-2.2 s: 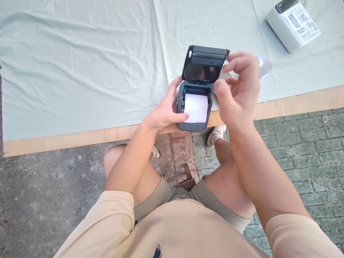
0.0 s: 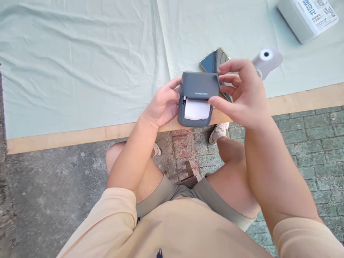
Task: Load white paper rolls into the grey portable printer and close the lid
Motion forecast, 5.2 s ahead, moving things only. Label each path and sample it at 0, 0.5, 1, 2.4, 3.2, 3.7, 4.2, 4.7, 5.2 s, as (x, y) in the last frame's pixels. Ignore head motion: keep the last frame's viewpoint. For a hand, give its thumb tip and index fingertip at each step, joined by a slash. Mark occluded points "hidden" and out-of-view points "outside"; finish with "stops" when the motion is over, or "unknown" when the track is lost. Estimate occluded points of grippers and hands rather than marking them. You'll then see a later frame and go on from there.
white paper roll with wide black core: (197, 110) (199, 97) hidden (286, 66) stops
white paper roll with narrow core: (263, 62) (263, 62) (263, 62) (263, 62) (309, 38) (201, 92) (197, 97) (198, 94) (198, 102)
left hand: (184, 97)/(191, 80) (187, 97)/(192, 78) (188, 97)/(192, 78) (189, 97)/(193, 78) (192, 92)/(193, 79) (191, 93)/(192, 79) (190, 98)/(191, 72) (191, 101)/(188, 67) (195, 115)/(189, 66)
right hand: (210, 96)/(219, 76) (206, 88)/(200, 83) unknown

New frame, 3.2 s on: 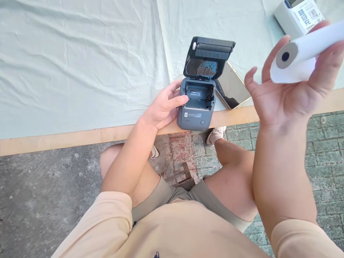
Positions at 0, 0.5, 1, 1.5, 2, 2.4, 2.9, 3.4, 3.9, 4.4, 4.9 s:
white paper roll with narrow core: (306, 49) (201, 96) (197, 101) (198, 98) (198, 106) (197, 119) (196, 118) (198, 116) (198, 102) (226, 79) (265, 58)
left hand: (192, 97)/(193, 83) (191, 97)/(192, 83) (190, 102)/(191, 76) (191, 106)/(188, 71) (195, 119)/(189, 69) (192, 123)/(187, 71) (183, 103)/(184, 75) (183, 104)/(187, 82) (188, 104)/(189, 80) stops
right hand: (315, 41)/(291, 28) (201, 95)/(194, 90) (190, 109)/(188, 110) (193, 108)/(193, 109) (210, 98)/(212, 92) (223, 78)/(219, 61) (200, 105)/(207, 79) (206, 105)/(213, 82) (206, 96)/(198, 90) (228, 89)/(227, 63) (242, 73)/(254, 52)

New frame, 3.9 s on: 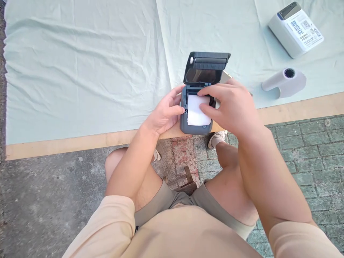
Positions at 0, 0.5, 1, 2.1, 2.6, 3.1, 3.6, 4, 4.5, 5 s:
white paper roll with wide black core: (279, 80) (279, 80) (279, 80) (314, 58) (203, 102) (199, 111) (199, 123) (198, 122) (198, 123) (202, 110)
white paper roll with narrow core: (198, 108) (223, 88) (260, 68) (247, 70) stops
left hand: (189, 111)/(190, 88) (189, 111)/(190, 89) (190, 112)/(192, 88) (191, 110)/(192, 88) (192, 110)/(193, 90) (196, 120)/(194, 85) (193, 125)/(185, 77) (186, 109)/(186, 84) (185, 107)/(183, 79) (194, 112)/(196, 88)
right hand: (206, 103)/(198, 97) (226, 97)/(224, 74) (240, 80)/(250, 62) (301, 65)/(299, 44) (205, 104)/(200, 103) (199, 119)/(199, 119) unknown

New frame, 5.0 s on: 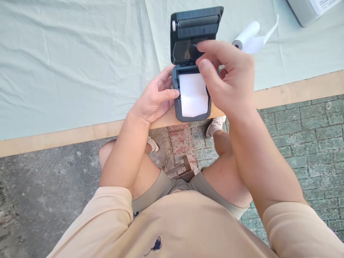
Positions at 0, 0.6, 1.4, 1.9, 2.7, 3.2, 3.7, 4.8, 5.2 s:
white paper roll with wide black core: (193, 93) (256, 38) (293, 44) hidden hidden (288, 52) stops
white paper roll with narrow core: (246, 36) (246, 36) (246, 36) (246, 36) outside (236, 65) (233, 61) (191, 84) (193, 87)
right hand: (204, 63)/(194, 67) (243, 63)/(241, 35) (279, 63)/(305, 47) (235, 53)/(246, 13) (261, 15)/outside (234, 75)/(253, 70) (241, 58)/(238, 50) (196, 82)/(203, 77) (202, 94)/(201, 80)

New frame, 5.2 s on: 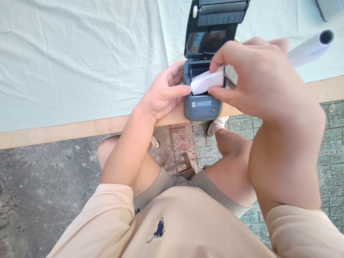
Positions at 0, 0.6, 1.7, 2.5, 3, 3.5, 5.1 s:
grey portable printer: (203, 87) (204, 86) (203, 87) (201, 83) (205, 77) (207, 81) (205, 81)
white paper roll with narrow core: (208, 81) (213, 70) (211, 70) (202, 84) (203, 87) (208, 92) (206, 97)
left hand: (197, 91)/(200, 63) (196, 93)/(199, 63) (196, 91)/(198, 63) (195, 92)/(197, 63) (190, 92)/(186, 43) (188, 84)/(188, 53) (187, 84)/(188, 52)
right hand: (215, 90)/(215, 75) (215, 86)/(223, 67) (218, 80)/(209, 66) (206, 83)/(197, 87) (200, 97)/(201, 102) (222, 108)/(217, 106) (225, 71)/(231, 49)

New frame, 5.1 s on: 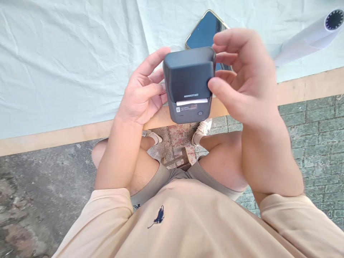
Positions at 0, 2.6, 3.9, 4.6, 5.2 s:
grey portable printer: (189, 85) (190, 87) (178, 83) stops
white paper roll with narrow core: (191, 102) (266, 10) stops
smartphone: (209, 37) (209, 37) (222, 54) stops
left hand: (170, 88)/(168, 52) (177, 84)/(176, 60) (163, 82)/(164, 57) (163, 81)/(163, 56) (162, 78)/(162, 57)
right hand: (210, 75)/(215, 48) (245, 30)/outside (224, 83)/(231, 46) (220, 82)/(231, 45) (252, 59)/(249, 39)

